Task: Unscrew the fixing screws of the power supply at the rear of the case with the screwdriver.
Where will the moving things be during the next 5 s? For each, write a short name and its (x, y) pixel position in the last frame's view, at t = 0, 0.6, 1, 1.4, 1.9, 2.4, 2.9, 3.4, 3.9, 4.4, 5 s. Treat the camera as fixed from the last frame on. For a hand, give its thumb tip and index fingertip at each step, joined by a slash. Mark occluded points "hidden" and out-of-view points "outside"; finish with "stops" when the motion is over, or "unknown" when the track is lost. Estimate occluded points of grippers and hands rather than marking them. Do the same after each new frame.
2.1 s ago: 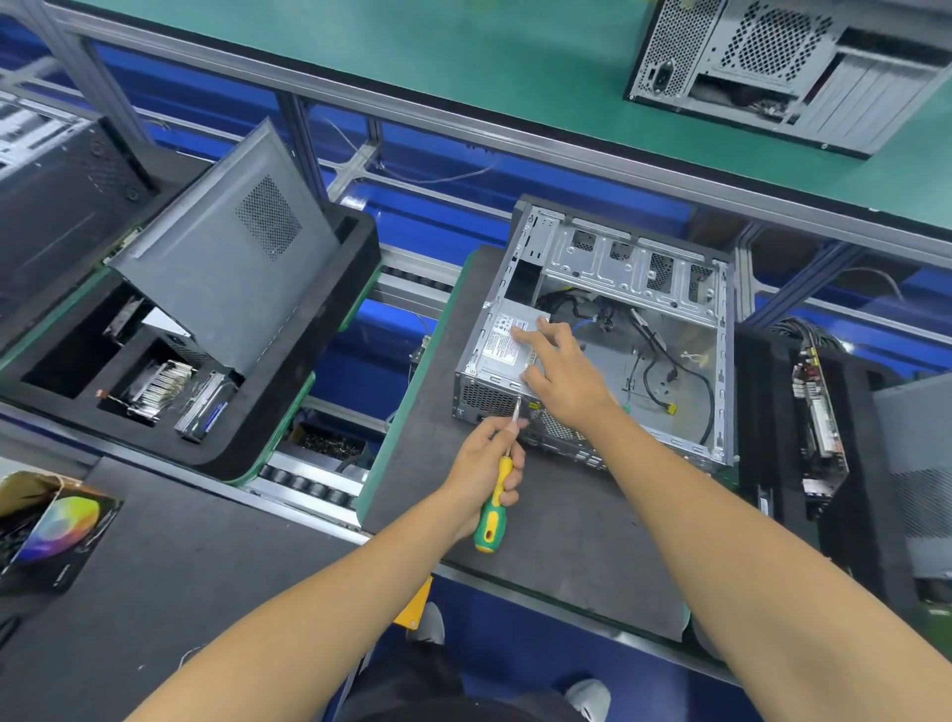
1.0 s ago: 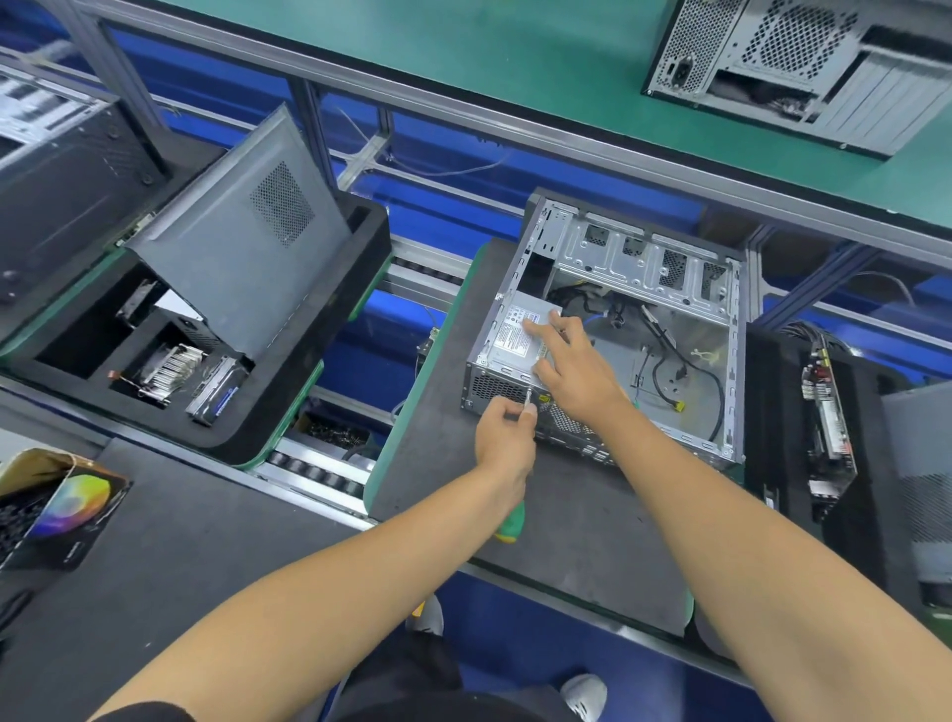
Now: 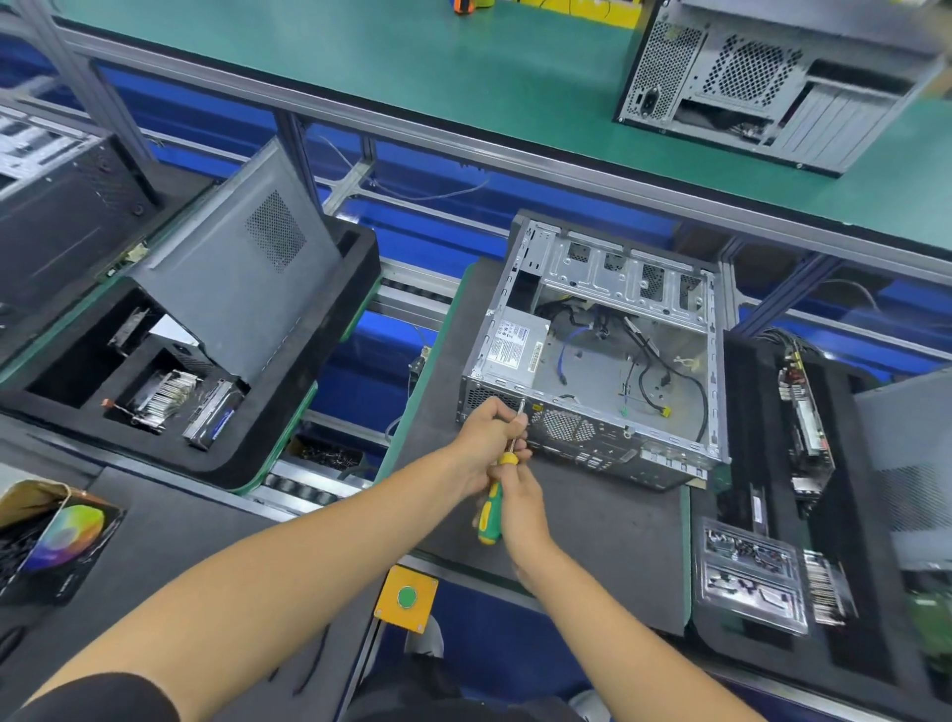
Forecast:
green and yellow screwdriver: (500, 485) (499, 475) (487, 471) (500, 470) (496, 466) (499, 470) (504, 473) (497, 467) (496, 465) (501, 474) (507, 483)
left hand: (523, 422)/(515, 424) (488, 454)/(472, 473) (490, 473)/(469, 489) (500, 470)/(508, 492) (501, 477)/(495, 470) (511, 481)/(495, 479) (514, 459)/(513, 478) (514, 475)/(496, 472) (505, 461)/(497, 474) (518, 474)/(492, 487) (520, 467)/(510, 483)
right hand: (492, 470)/(489, 477) (492, 463)/(487, 474) (482, 460)/(469, 472) (494, 453)/(470, 456) (491, 443)/(474, 445) (494, 441)/(480, 443) (505, 434)/(486, 427) (501, 431)/(484, 425) (551, 355)/(553, 341) (525, 378)/(545, 343) (524, 381)/(536, 354)

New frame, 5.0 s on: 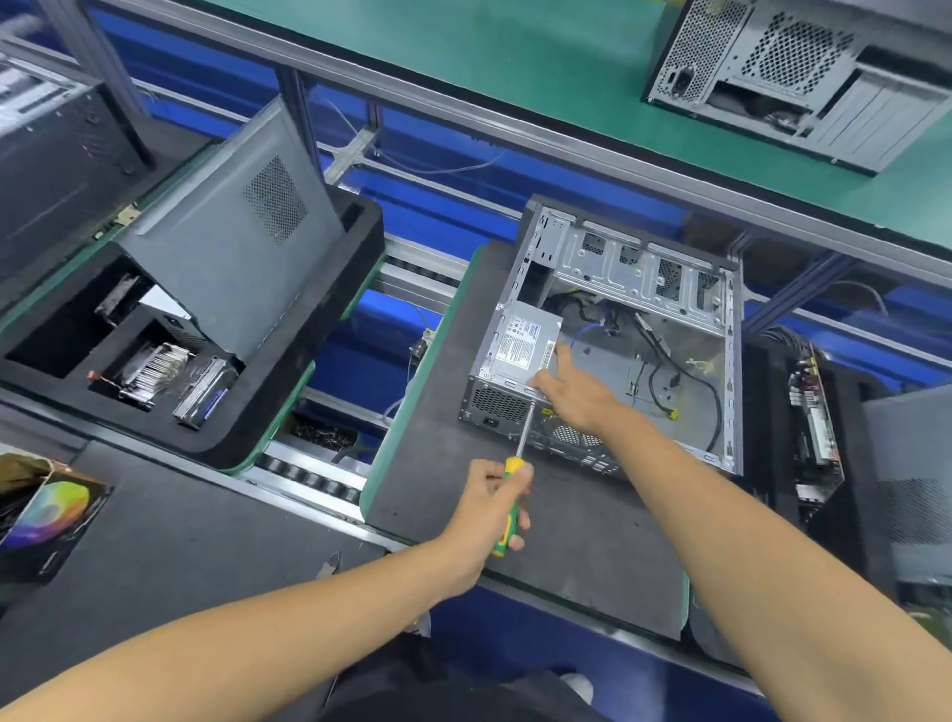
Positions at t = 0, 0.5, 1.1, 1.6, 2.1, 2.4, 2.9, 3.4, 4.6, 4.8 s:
left hand: (527, 467)/(516, 482) (511, 457)/(529, 483) (516, 468)/(511, 472) (514, 464)/(505, 467) (525, 459)/(505, 473) (510, 453)/(529, 485) (506, 449)/(530, 484) (526, 458)/(527, 486) (523, 453)/(510, 472) (500, 442)/(515, 458)
right hand: (534, 375)/(548, 347) (534, 377)/(545, 352) (552, 374)/(574, 319) (534, 359)/(544, 312) stops

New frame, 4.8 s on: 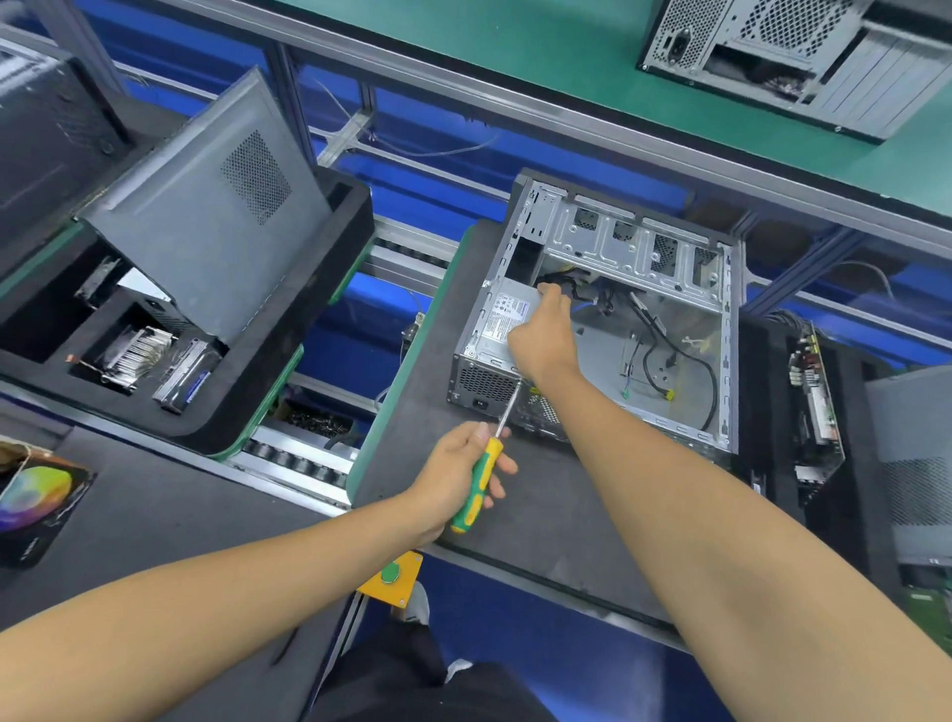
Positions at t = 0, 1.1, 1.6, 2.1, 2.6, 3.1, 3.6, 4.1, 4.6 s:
green and yellow screwdriver: (485, 464) (497, 471) (489, 467) (499, 473) (467, 495) (422, 482) (432, 447) (438, 445) (442, 436)
small silver screw: hidden hidden hidden (525, 386) (518, 415) (500, 466) (495, 471) stops
left hand: (485, 422)/(501, 439) (507, 432)/(515, 460) (494, 427)/(501, 454) (527, 380)/(521, 396) (518, 411)/(512, 426) (502, 466)/(480, 464) (468, 376)/(460, 389) (457, 387)/(463, 391) (466, 381)/(466, 387)

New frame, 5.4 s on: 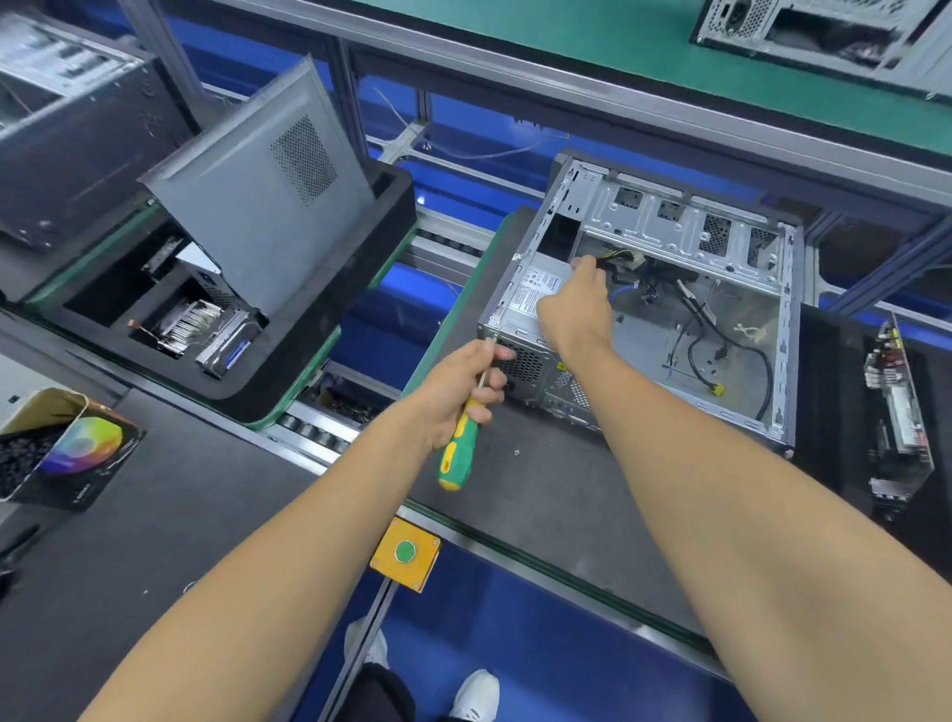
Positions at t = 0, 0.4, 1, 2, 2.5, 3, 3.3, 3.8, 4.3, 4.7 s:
green and yellow screwdriver: (467, 424) (464, 422) (469, 423) (471, 412) (476, 415) (480, 443) (474, 442) (471, 442) (477, 439) (462, 440)
left hand: (492, 344)/(505, 358) (504, 353)/(485, 367) (498, 345)/(497, 364) (497, 292)/(467, 282) (580, 294)/(574, 269) (573, 304)/(563, 280) stops
right hand: (563, 310)/(572, 273) (562, 311)/(573, 269) (562, 309)/(569, 267) (447, 432)/(459, 441) (450, 440)/(475, 450) (453, 468)/(451, 463) (465, 455)/(442, 459) (465, 456)/(438, 445) (475, 457)/(467, 473) (462, 442)/(436, 439)

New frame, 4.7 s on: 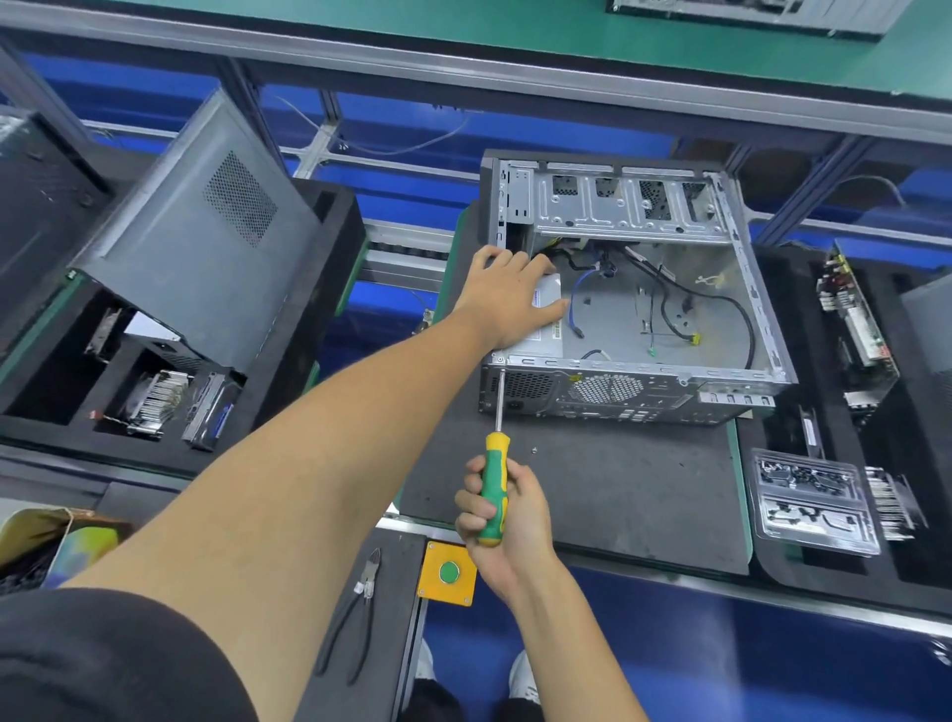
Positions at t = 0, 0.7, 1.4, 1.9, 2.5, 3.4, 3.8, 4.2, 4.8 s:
left hand: (562, 298)/(542, 277) (562, 298)/(543, 276) (562, 299)/(544, 276) (563, 297)/(543, 276) (563, 297)/(543, 277) (564, 299)/(545, 276) (520, 289)/(494, 266) (480, 435)/(479, 472) (510, 446)/(503, 469)
right hand: (494, 462)/(471, 467) (498, 454)/(481, 473) (514, 455)/(482, 466) (502, 460)/(478, 463) (500, 456)/(477, 459) (469, 456)/(497, 462) (477, 450)/(499, 454) (485, 436)/(503, 454) (518, 329)/(513, 279)

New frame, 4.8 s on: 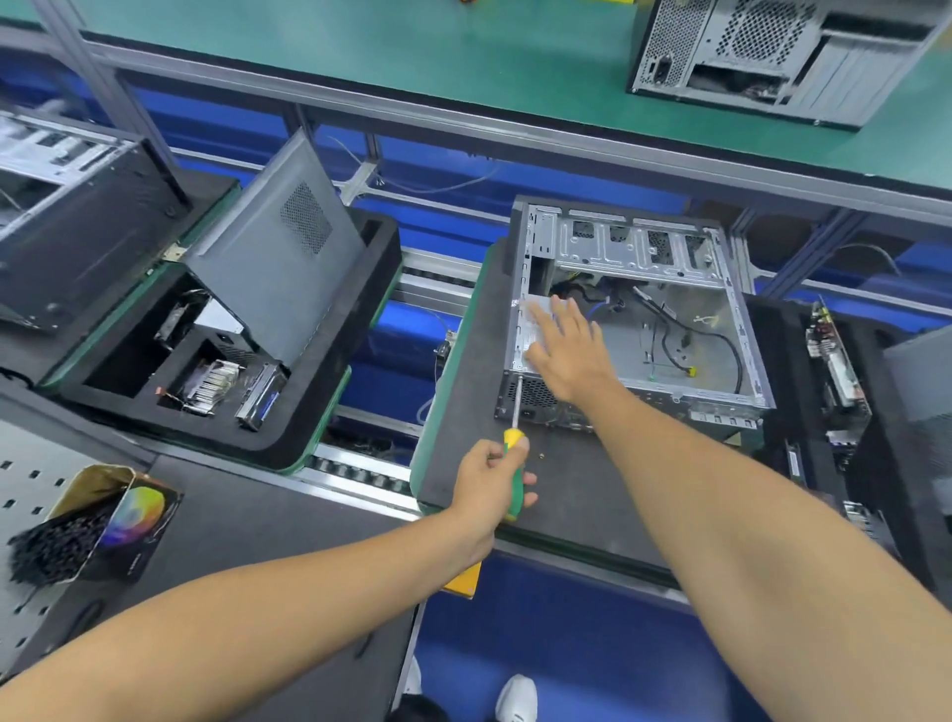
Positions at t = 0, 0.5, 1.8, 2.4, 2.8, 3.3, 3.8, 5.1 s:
green and yellow screwdriver: (513, 451) (502, 452) (514, 456) (509, 461) (508, 457) (510, 459) (513, 461) (479, 466)
small silver screw: hidden hidden hidden hidden hidden hidden (519, 380) (536, 451)
left hand: (523, 438)/(516, 459) (513, 429)/(500, 451) (512, 413)/(530, 435) (518, 413)/(519, 443) (506, 415)/(526, 432) (516, 410)/(526, 414) (525, 379)/(534, 385) (536, 453)/(528, 451)
right hand: (536, 344)/(535, 302) (539, 332)/(543, 317) (552, 347)/(541, 311) stops

